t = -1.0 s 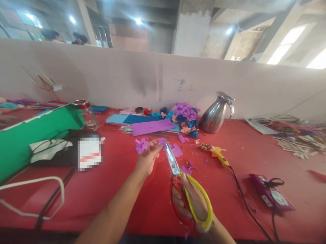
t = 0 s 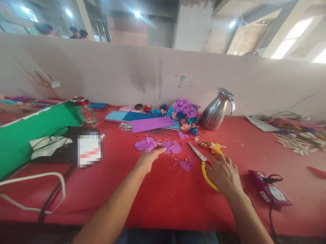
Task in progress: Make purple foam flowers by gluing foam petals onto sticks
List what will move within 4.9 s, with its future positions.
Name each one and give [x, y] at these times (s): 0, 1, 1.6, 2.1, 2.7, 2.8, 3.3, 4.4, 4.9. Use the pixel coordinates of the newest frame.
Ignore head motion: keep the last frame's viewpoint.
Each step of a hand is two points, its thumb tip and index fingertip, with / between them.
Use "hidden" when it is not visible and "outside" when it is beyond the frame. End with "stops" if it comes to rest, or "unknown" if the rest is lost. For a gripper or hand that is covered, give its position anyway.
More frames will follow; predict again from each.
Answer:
yellow hot glue gun: [215, 148] [215, 148] [216, 147] [226, 141] [205, 154] [199, 158] [196, 162] [204, 155] [214, 144]
purple foam flower on a stick: [148, 144] [152, 145] [151, 145] [161, 150] stops
purple foam petal: [166, 144] [169, 145] [171, 163] stops
left hand: [167, 149]/[165, 147] [169, 149]/[168, 142] [167, 147]/[166, 148] [172, 159]/[169, 158] [169, 160]/[165, 161] [168, 160]/[166, 160] [169, 160]/[166, 162] [170, 163]/[167, 162] [171, 159]/[168, 155]
right hand: [207, 163]/[206, 157] [173, 151]/[171, 154] [213, 147]/[211, 146] [219, 149]/[219, 147] [200, 166]/[204, 164] [197, 171]/[200, 168] [194, 171]/[196, 170] [201, 164]/[206, 166] [203, 144]/[205, 141]

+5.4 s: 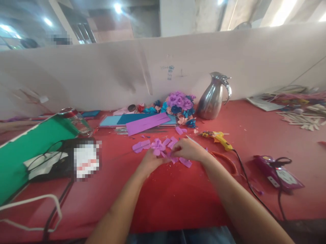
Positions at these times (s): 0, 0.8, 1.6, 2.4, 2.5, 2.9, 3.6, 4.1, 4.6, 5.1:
purple foam flower on a stick: [158, 147] [156, 138] [160, 138] [166, 139] [166, 139] [166, 139] [165, 139] [165, 139] [160, 137] [161, 138]
purple foam petal: [174, 158] [178, 135] [170, 138] [168, 138] [168, 138] [167, 139] [167, 141] [169, 141] hidden hidden
left hand: [171, 158]/[165, 153] [161, 143]/[160, 146] [167, 144]/[166, 149] [170, 143]/[173, 145] [170, 144]/[173, 146] [171, 144]/[170, 146] [169, 145]/[170, 144] [167, 145]/[169, 146] [165, 143]/[165, 149] [165, 148]/[162, 152]
right hand: [174, 154]/[173, 158] [178, 135]/[180, 138] [176, 135]/[177, 139] [173, 137]/[174, 141] [173, 137]/[174, 141] [173, 138]/[173, 142] [173, 142]/[171, 142] [171, 142]/[169, 146] [169, 146]/[166, 141] [169, 143]/[166, 141]

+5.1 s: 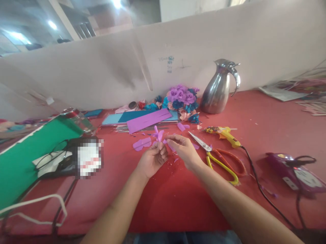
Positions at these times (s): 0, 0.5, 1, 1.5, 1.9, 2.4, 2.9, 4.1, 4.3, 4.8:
left hand: [163, 146]/[160, 150] [167, 146]/[165, 153] [167, 146]/[166, 151] [167, 147]/[168, 151] [167, 147]/[168, 151] [163, 143]/[166, 146] [162, 143]/[164, 146] [166, 144]/[173, 147] [172, 149]/[174, 147] [162, 143]/[162, 144]
right hand: [167, 141]/[164, 139] [166, 140]/[168, 144] [166, 143]/[169, 147] [168, 148]/[167, 151] [166, 149]/[165, 149] [170, 143]/[170, 139] [169, 140]/[170, 147] [164, 146]/[163, 145] [165, 145]/[164, 145] [163, 146]/[161, 147]

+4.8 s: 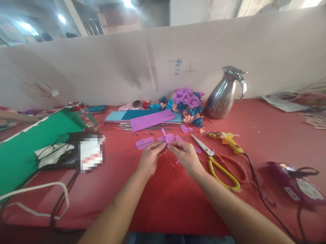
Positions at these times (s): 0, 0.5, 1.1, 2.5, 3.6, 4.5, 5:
yellow hot glue gun: [228, 139] [228, 139] [228, 139] [228, 139] [228, 139] [226, 138] [231, 127]
left hand: [167, 144]/[167, 145] [166, 144]/[164, 144] [166, 144]/[165, 143] [169, 146]/[169, 140] [165, 143]/[160, 141] stops
right hand: [168, 146]/[165, 147] [168, 148]/[163, 147] [168, 148]/[165, 149] [168, 144]/[168, 144] [174, 140]/[171, 145] [224, 140]/[231, 137] [227, 138]/[228, 136]

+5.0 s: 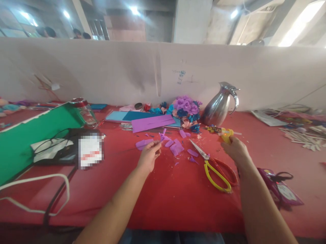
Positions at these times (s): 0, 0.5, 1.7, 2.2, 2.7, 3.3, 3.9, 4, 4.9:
yellow hot glue gun: [226, 135] [211, 139] [189, 146] [188, 146] [188, 147] [228, 142] [230, 146] stops
purple foam flower on a stick: [164, 137] [164, 137] [167, 139] [168, 139] [168, 138] [166, 134] [181, 134] [181, 135] [178, 140]
left hand: [164, 144]/[161, 143] [165, 144]/[162, 144] [166, 145]/[164, 144] [166, 145]/[165, 145] [166, 145]/[164, 145] [165, 143]/[163, 142] [181, 144]/[178, 141] stops
right hand: [221, 144]/[222, 142] [207, 149]/[209, 147] [185, 151]/[187, 151] [185, 152]/[186, 150] [185, 152]/[186, 151] [224, 143]/[229, 149] [181, 139]/[179, 141] [181, 140]/[178, 142] [184, 142]/[180, 141]

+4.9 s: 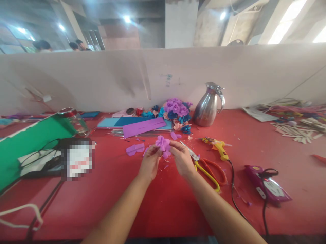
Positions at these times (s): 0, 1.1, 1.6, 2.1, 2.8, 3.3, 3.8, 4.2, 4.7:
scissors with yellow and red handles: [204, 167] [204, 177] [197, 200] [201, 202] [201, 204] [201, 205] [201, 206] [201, 208] [199, 163]
purple foam flower on a stick: [163, 144] [162, 143] [168, 151] [175, 161] [172, 160] [170, 159] [169, 158] [167, 157] [154, 142]
right hand: [168, 146]/[166, 145] [198, 187]/[196, 168] [189, 207]/[182, 190] [198, 207]/[186, 193] [200, 203]/[188, 194] [199, 203]/[187, 195] [199, 205]/[187, 195] [200, 208]/[187, 197] [196, 163]/[197, 159]

